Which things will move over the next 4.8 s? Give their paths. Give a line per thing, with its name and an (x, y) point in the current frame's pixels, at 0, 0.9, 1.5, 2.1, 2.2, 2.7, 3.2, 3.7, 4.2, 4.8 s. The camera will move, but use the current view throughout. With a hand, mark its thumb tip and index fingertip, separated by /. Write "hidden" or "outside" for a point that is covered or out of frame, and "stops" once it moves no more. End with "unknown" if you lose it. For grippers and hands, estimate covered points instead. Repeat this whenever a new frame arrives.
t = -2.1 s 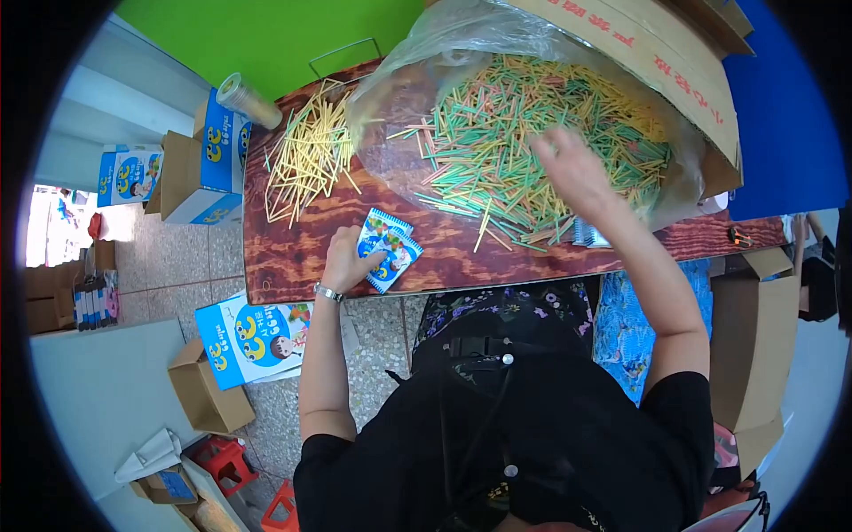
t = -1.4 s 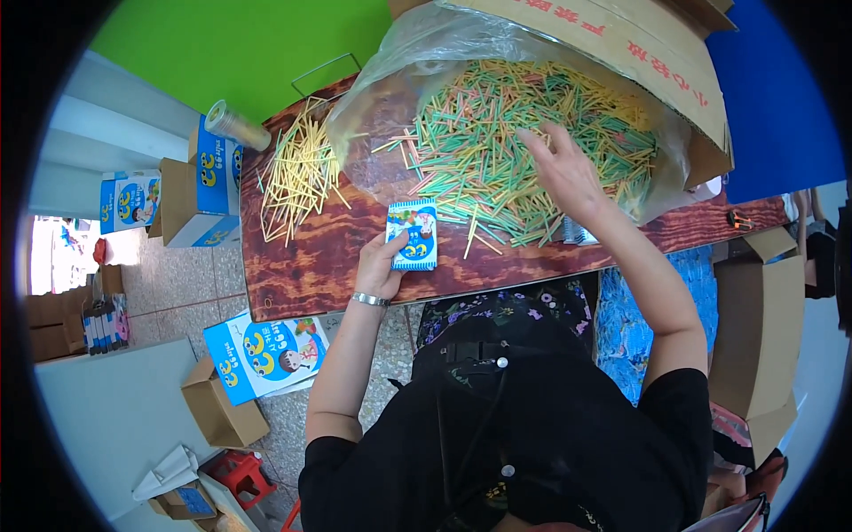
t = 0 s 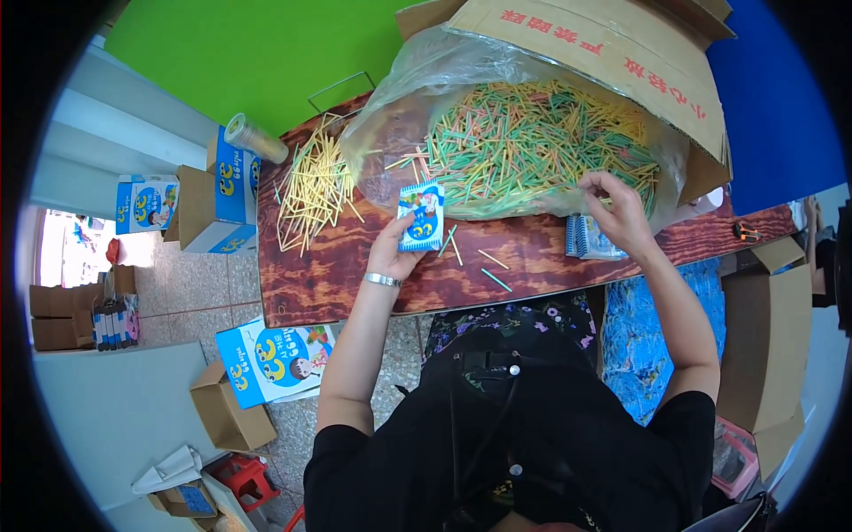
clear plastic liner bag: (513, 130) (523, 128) (515, 132) (524, 134) (530, 138) (524, 139) (517, 143) (521, 143) stops
heap of multicoloured candy straws: (539, 146) (574, 149) (562, 151) (576, 156) (576, 156) (576, 156) (576, 156) (576, 156) (576, 156) (566, 151)
stack of blue candy packets: (421, 218) (451, 113) (454, 110) (442, 121) (438, 121) (429, 132) (432, 134) (426, 133) (421, 132) (420, 129)
pale orange candy straw: (494, 259) (494, 259) (475, 262) hidden hidden hidden hidden hidden hidden hidden
left hand: (414, 215)/(421, 204) (442, 104)/(442, 93) (449, 104)/(448, 96) (432, 118)/(435, 109) (432, 119)/(436, 110) (420, 131)/(426, 120) (427, 134)/(432, 122) (418, 131)/(424, 122) (412, 128)/(418, 119) (412, 126)/(417, 116)
right hand: (589, 196)/(585, 185) (604, 210)/(599, 186) (487, 265)/(488, 257) (421, 248)/(429, 245) (414, 247)/(420, 243) (575, 163)/(567, 145) (449, 260)/(452, 253) (618, 180)/(603, 154) (639, 247)/(642, 247) (608, 224)/(606, 217)

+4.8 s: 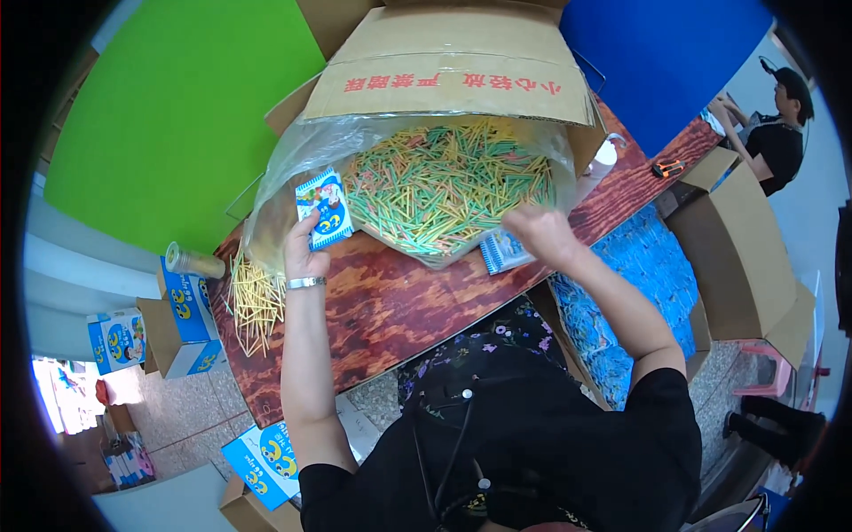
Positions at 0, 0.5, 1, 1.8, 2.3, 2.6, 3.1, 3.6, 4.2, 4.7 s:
clear plastic liner bag: (415, 186) (409, 178) (418, 156) (397, 192) (398, 201) stops
heap of multicoloured candy straws: (446, 184) (430, 169) (439, 157) (422, 186) stops
stack of blue candy packets: (324, 210) (312, 209) (318, 158) (357, 276) (360, 305) (353, 292) (416, 254) (414, 256) (409, 262) (409, 262)
left hand: (315, 211)/(317, 200) (302, 208)/(303, 199) (311, 162)/(306, 155) (349, 281)/(347, 268) (354, 306)/(354, 296) (345, 296)/(344, 279) (410, 257)/(399, 246) (421, 262)/(387, 243) (423, 250)/(422, 253) (443, 245)/(437, 251)
right hand: (515, 229)/(511, 224) (506, 146)/(511, 147) (537, 117)/(541, 106) (538, 263)/(538, 258) (496, 284)/(488, 267) (494, 293)/(488, 281) (454, 252)/(449, 241) (443, 238)/(436, 228) (434, 228)/(431, 212) (450, 233)/(443, 219)

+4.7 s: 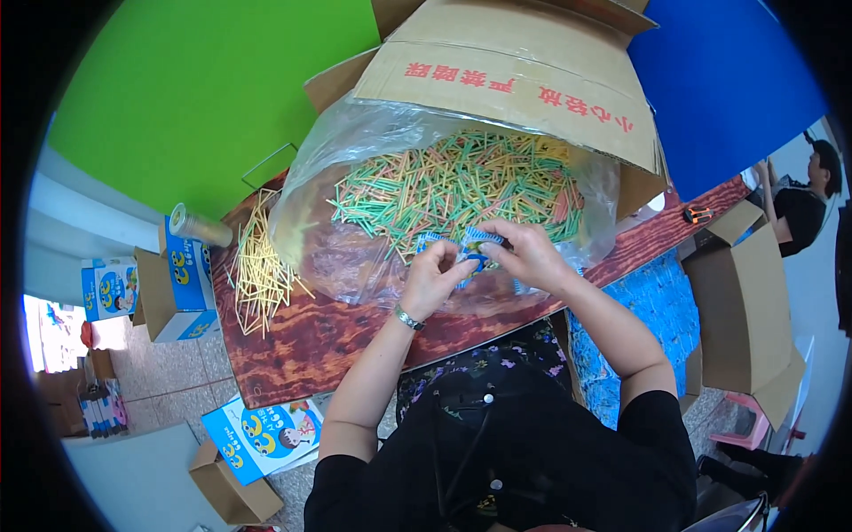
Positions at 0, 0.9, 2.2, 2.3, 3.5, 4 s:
blue candy packet: (477, 253) (466, 256) (437, 253) (437, 253) (403, 239) (361, 225)
left hand: (472, 259)/(465, 264) (466, 272)/(460, 271) (438, 263)/(423, 257) (438, 263)/(423, 256) (398, 257)/(392, 245) (360, 239)/(347, 230)
right hand: (485, 250)/(479, 234) (554, 210)/(556, 203) (481, 226)/(466, 222) (480, 227)/(467, 221) (436, 238)/(434, 228) (454, 247)/(456, 236)

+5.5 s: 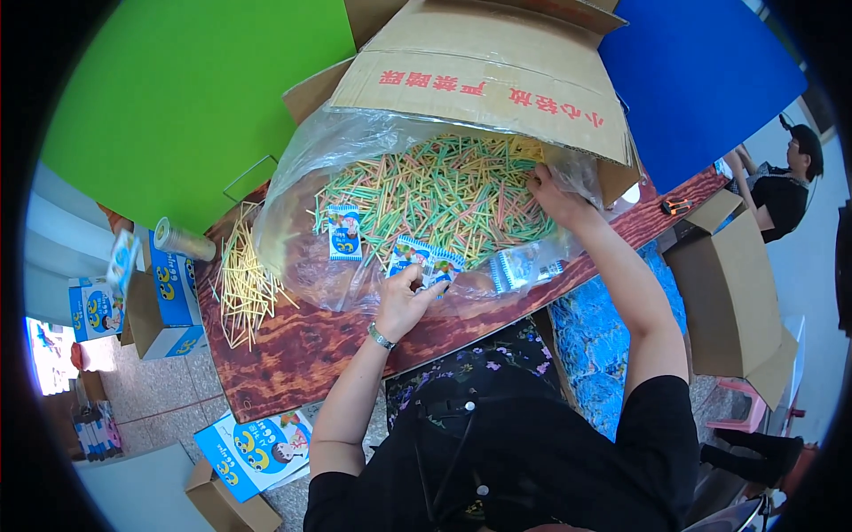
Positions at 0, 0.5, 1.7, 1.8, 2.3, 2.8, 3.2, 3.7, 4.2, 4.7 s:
blue candy packet: (437, 269) (426, 260) (415, 243) (413, 244) (411, 257) (418, 257) (415, 258) (415, 255) (407, 258) (406, 261)
bunch of pink candy straws: hidden hidden (471, 215) (468, 209) (507, 165) (503, 195) (509, 176) (465, 212) (432, 243) (432, 243)
left hand: (445, 285)/(417, 291) (432, 273)/(418, 278) (422, 249)/(400, 261) (420, 251)/(398, 263) (417, 262)/(395, 272) (423, 265)/(401, 279) (420, 262)/(399, 276) (421, 262)/(401, 266) (410, 267)/(402, 263) (406, 266)/(396, 266)
right hand: (538, 186)/(535, 179) (537, 179)/(538, 174) (467, 222)/(471, 240) (463, 217)/(469, 237) (500, 171)/(497, 167) (504, 195)/(508, 184) (511, 177)/(516, 171) (468, 220)/(471, 222) (452, 247)/(455, 236) (450, 250)/(457, 244)

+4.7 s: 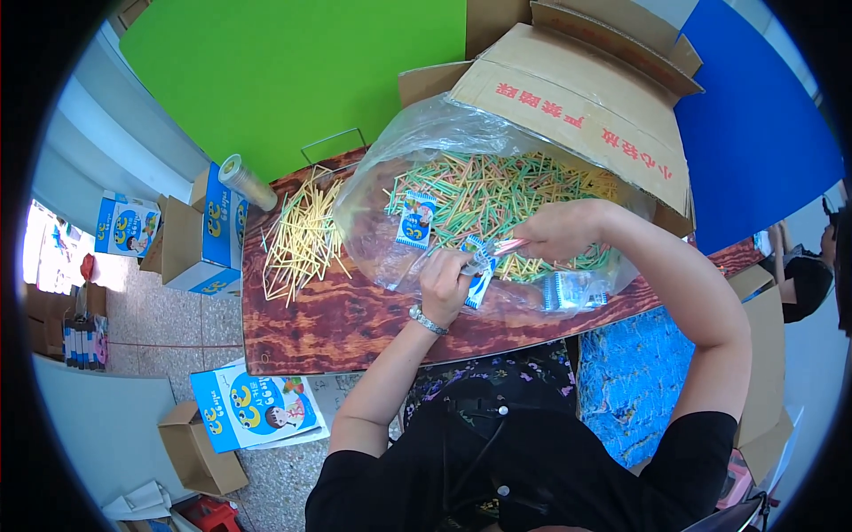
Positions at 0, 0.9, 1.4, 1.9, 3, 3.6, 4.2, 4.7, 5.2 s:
blue candy packet: (477, 257) (477, 257) (473, 239) (412, 222) stops
blue candy packet: hidden hidden hidden hidden (461, 270) (454, 269) (453, 271) (474, 225) (492, 218)
blue candy packet: hidden hidden hidden (466, 265) (407, 279) stops
bunch of pink candy straws: hidden hidden hidden hidden hidden hidden hidden (549, 233) (506, 263)
left hand: (474, 262)/(466, 260) (467, 263)/(469, 253) (471, 249)/(466, 244) (407, 231)/(397, 236) (460, 278)/(449, 279) (456, 273)/(444, 278) (454, 273)/(448, 275) (472, 230)/(466, 242) (491, 212)/(492, 217)
right hand: (523, 256)/(528, 253) (524, 249)/(536, 248) (490, 242)/(468, 205) (490, 255)/(494, 242) (596, 243)/(585, 230) (603, 246)/(602, 243) (603, 237)/(604, 234) (556, 246)/(559, 250) (507, 276)/(506, 282)

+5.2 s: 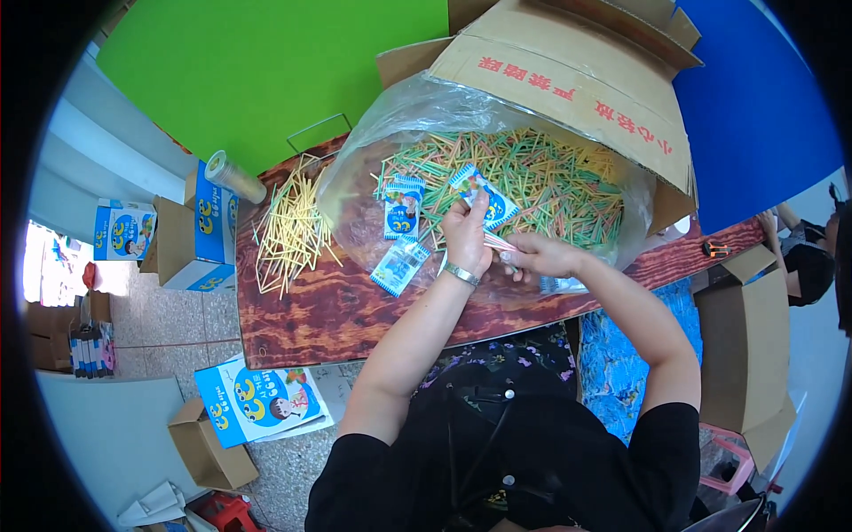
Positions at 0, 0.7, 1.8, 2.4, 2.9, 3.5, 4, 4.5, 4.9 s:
blue candy packet: (485, 198) (503, 204) (468, 240) (439, 212) (410, 214) stops
blue candy packet: (399, 266) (399, 266) (399, 266) (399, 266) (399, 266) (409, 265) (474, 254) (481, 256) (486, 256)
bunch of pink candy straws: (501, 245) (502, 245) (494, 218) hidden hidden hidden hidden hidden hidden
left hand: (483, 192)/(484, 198) (500, 203)/(493, 214) (482, 247)/(471, 231) (452, 223)/(445, 211) (410, 222)/(408, 211) (401, 222)/(387, 206) (469, 268)/(467, 267) (481, 270)/(465, 271) (481, 270)/(468, 271)
right hand: (502, 258)/(502, 264) (497, 255)/(493, 268) (522, 225)/(521, 207) (498, 217)/(473, 191) (443, 227)/(443, 218) (439, 252)/(434, 245) (489, 246)/(492, 242) (603, 222)/(589, 213) (600, 192)/(611, 168)

